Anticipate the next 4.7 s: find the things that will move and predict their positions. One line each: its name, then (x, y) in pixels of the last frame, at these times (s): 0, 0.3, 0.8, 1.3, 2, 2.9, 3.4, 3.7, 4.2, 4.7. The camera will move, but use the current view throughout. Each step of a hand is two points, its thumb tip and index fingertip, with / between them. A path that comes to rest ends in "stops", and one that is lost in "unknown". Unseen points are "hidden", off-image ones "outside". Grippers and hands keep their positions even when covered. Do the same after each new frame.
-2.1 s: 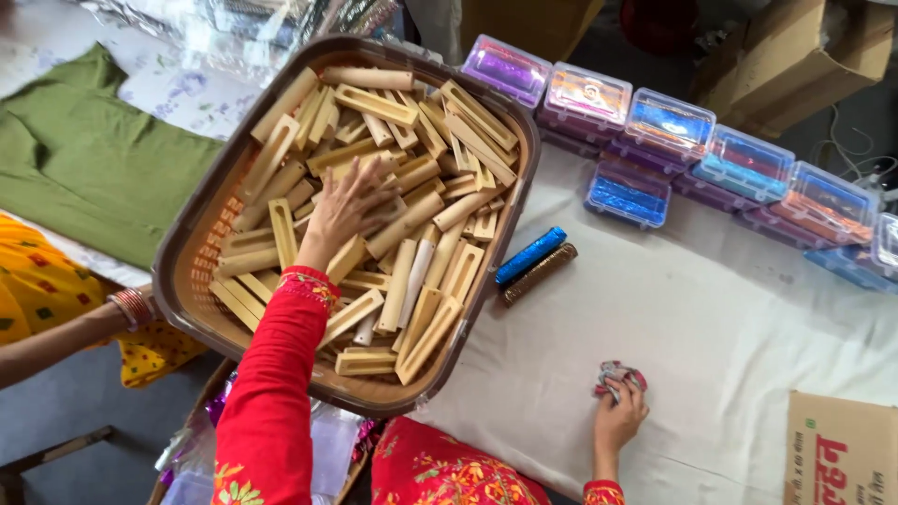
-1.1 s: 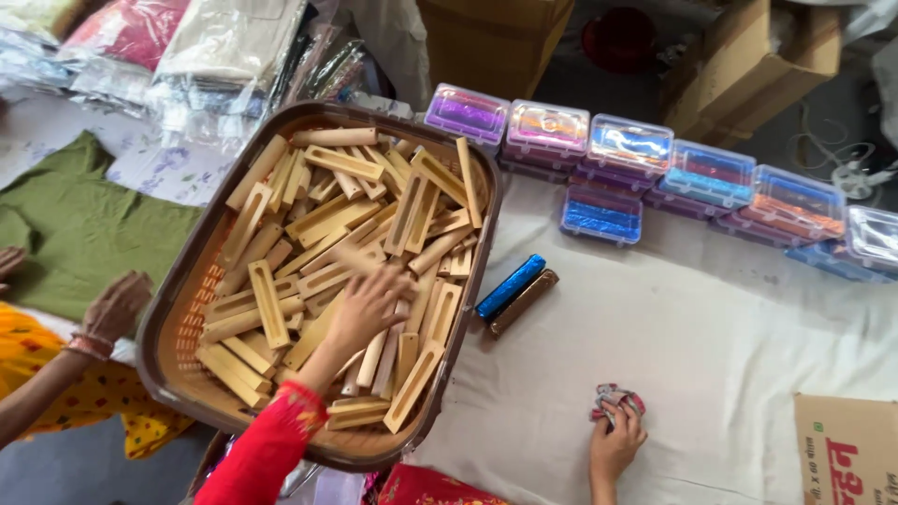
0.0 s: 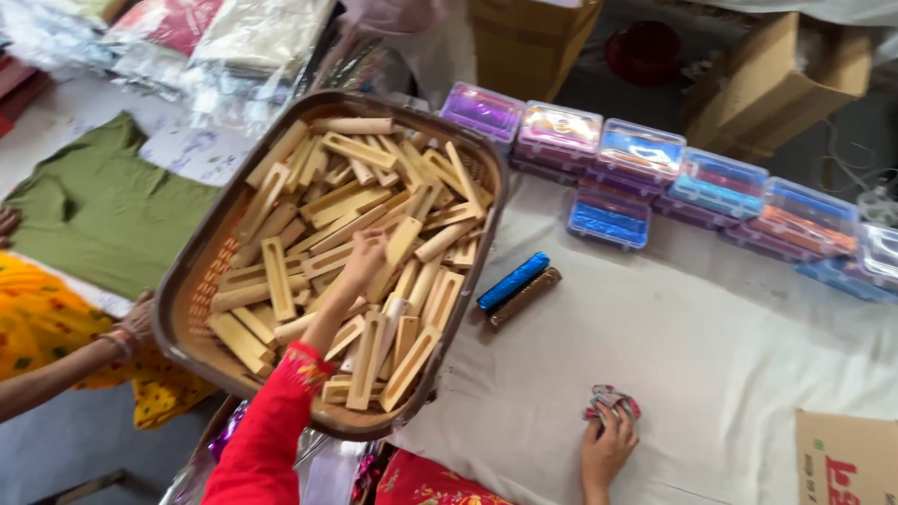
small crumpled patterned cloth: (612, 403) (613, 407) (622, 409) (628, 420) (692, 461) (676, 440) (634, 401) (588, 421) (600, 425) (599, 421)
slotted wooden block: hidden hidden hidden hidden (651, 436) (624, 431) (599, 415) (608, 417) (623, 424) (615, 420)
slotted wooden block: hidden hidden hidden (394, 236) (611, 395) (572, 312) stops
left hand: (384, 249)/(376, 231) (370, 227)/(372, 227) (437, 187)/(444, 163) (369, 261)/(361, 234) (641, 416)/(621, 393) (587, 418)/(590, 419) (565, 409)/(575, 410) (565, 406)/(570, 409) (580, 412)/(586, 415) (576, 403)/(579, 404)
right hand: (597, 416)/(601, 403) (601, 418)/(603, 406) (607, 421)/(611, 408) (606, 435)/(616, 420) (689, 488)/(684, 464) (673, 452)/(688, 437) (637, 426)/(632, 399) (583, 436)/(583, 419) (588, 432)/(592, 417) (598, 429)/(603, 415)

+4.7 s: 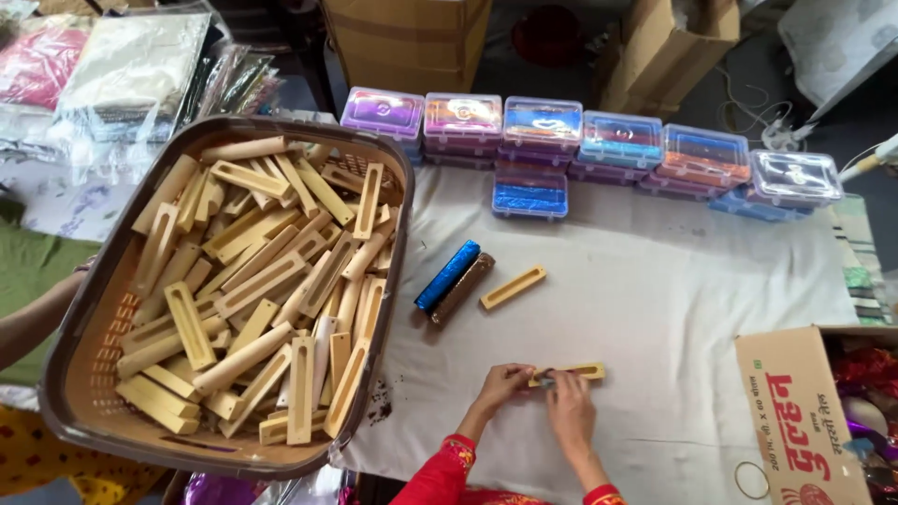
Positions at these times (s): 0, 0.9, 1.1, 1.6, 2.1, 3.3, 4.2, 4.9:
small crumpled patterned cloth: (553, 379) (582, 354) (548, 361) (545, 361) (546, 362) (581, 346) (581, 360) (565, 365)
slotted wooden block: (567, 375) (556, 365) (564, 353) (563, 354) (562, 355) (557, 352) (563, 359) (568, 361)
right hand: (553, 387)/(555, 372) (589, 362)/(584, 346) (547, 383)/(535, 356) (549, 384)/(535, 355) (552, 385)/(535, 356) (584, 374)/(568, 341) (576, 383)/(567, 353) (567, 388)/(553, 360)

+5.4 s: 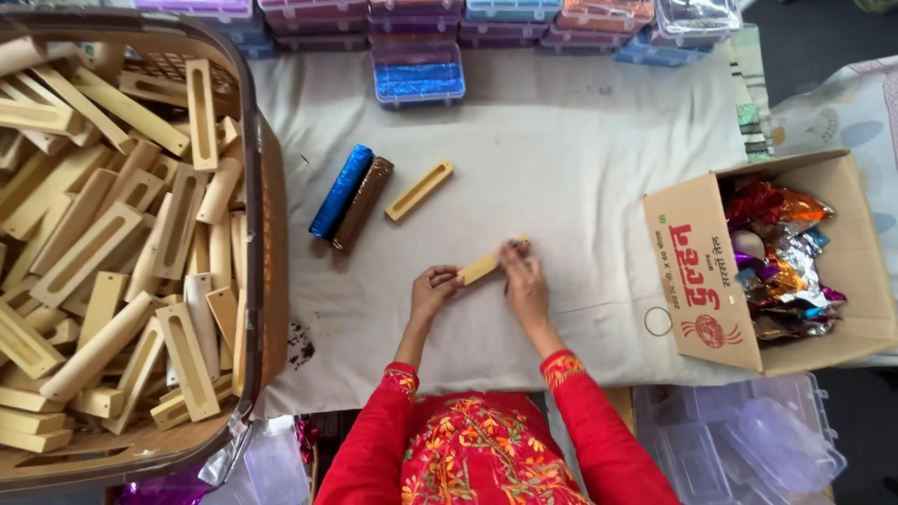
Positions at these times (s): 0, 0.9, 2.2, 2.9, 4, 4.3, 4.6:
small crumpled patterned cloth: (515, 251) (541, 262) (476, 277) (514, 266) (514, 266) (481, 283) (500, 262)
right hand: (513, 277)/(494, 253) (540, 272)/(543, 253) (474, 293)/(477, 280) (510, 268)/(514, 257) (508, 269)/(510, 263) (476, 287)/(478, 277) (496, 270)/(499, 260)

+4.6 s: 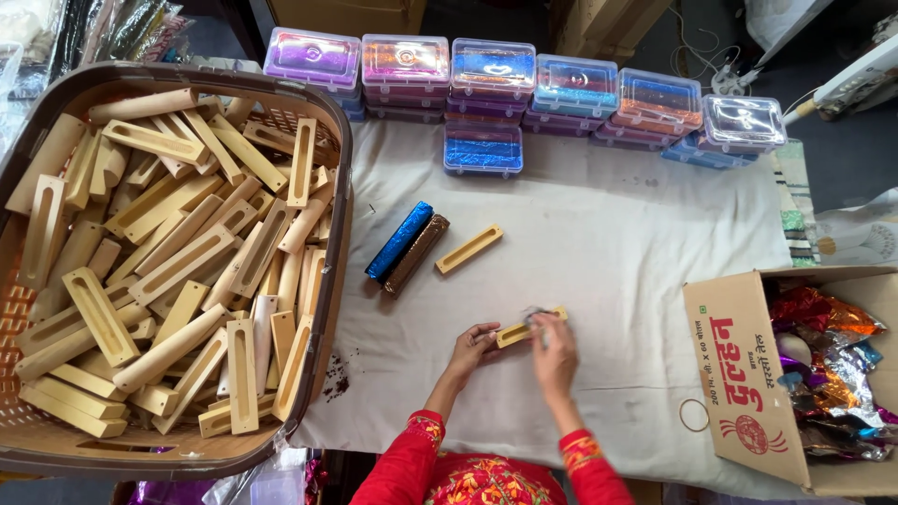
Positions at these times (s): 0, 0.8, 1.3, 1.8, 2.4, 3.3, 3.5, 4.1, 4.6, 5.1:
small crumpled patterned cloth: (539, 318) (543, 322) (580, 342) (535, 327) (512, 330) (545, 321) (536, 324) (550, 318) (550, 321) (592, 313)
right hand: (535, 326)/(538, 317) (542, 345)/(529, 315) (569, 359)/(575, 339) (533, 350)/(528, 325) (517, 364)/(502, 328) (536, 343)/(532, 314) (530, 346)/(525, 317) (548, 335)/(541, 321) (546, 343)/(541, 310) (588, 330)/(589, 303)

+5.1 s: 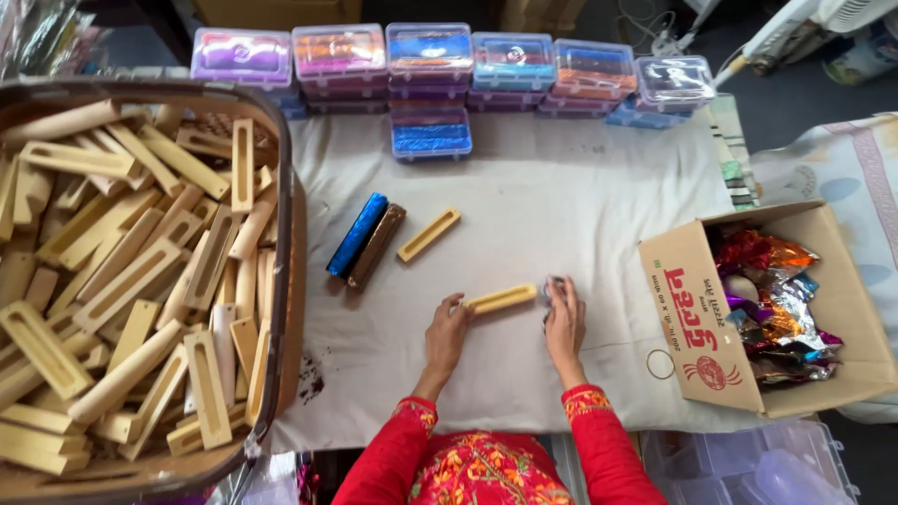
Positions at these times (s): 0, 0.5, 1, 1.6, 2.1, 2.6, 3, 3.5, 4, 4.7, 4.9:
small crumpled patterned cloth: (554, 289) (478, 311) (487, 310) (490, 319) (482, 320) (471, 319) (533, 293) (528, 297) (517, 305) (506, 301) (498, 301)
right hand: (553, 306)/(550, 279) (491, 333)/(480, 309) (497, 344)/(480, 310) (488, 325)/(483, 315) (485, 327)/(478, 316) (490, 342)/(469, 313) (533, 316)/(527, 287) (534, 314)/(522, 287) (516, 323)/(502, 297) (508, 312)/(498, 290) (495, 314)/(498, 292)

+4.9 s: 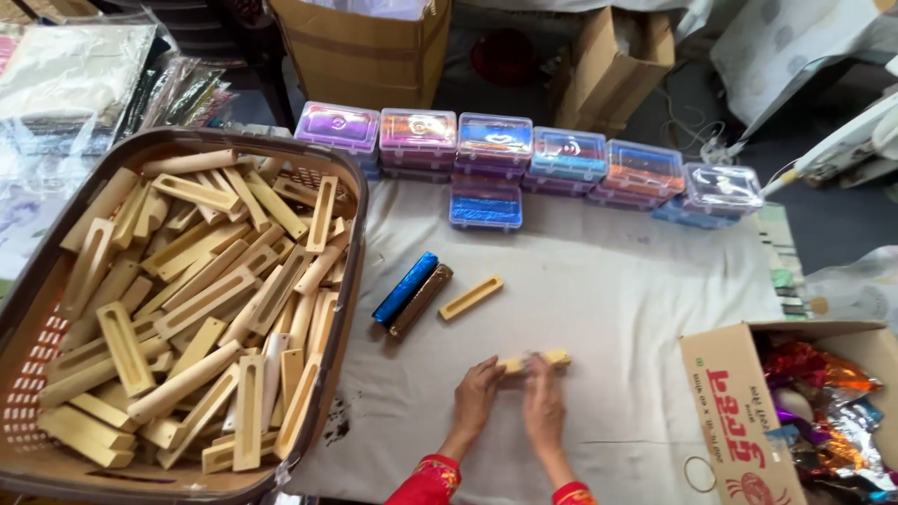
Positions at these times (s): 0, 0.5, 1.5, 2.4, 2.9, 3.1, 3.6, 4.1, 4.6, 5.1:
small crumpled patterned cloth: (535, 365) (537, 362) (538, 360) (563, 357) (543, 360) (509, 366) (514, 367) (517, 368) (540, 362) (539, 360)
right hand: (530, 378)/(535, 356) (538, 382)/(533, 361) (538, 383)/(528, 362) (564, 377)/(558, 351) (543, 380)/(536, 356) (511, 384)/(507, 359) (516, 381)/(511, 357) (524, 389)/(515, 360) (537, 380)/(534, 353) (536, 378)/(531, 350)

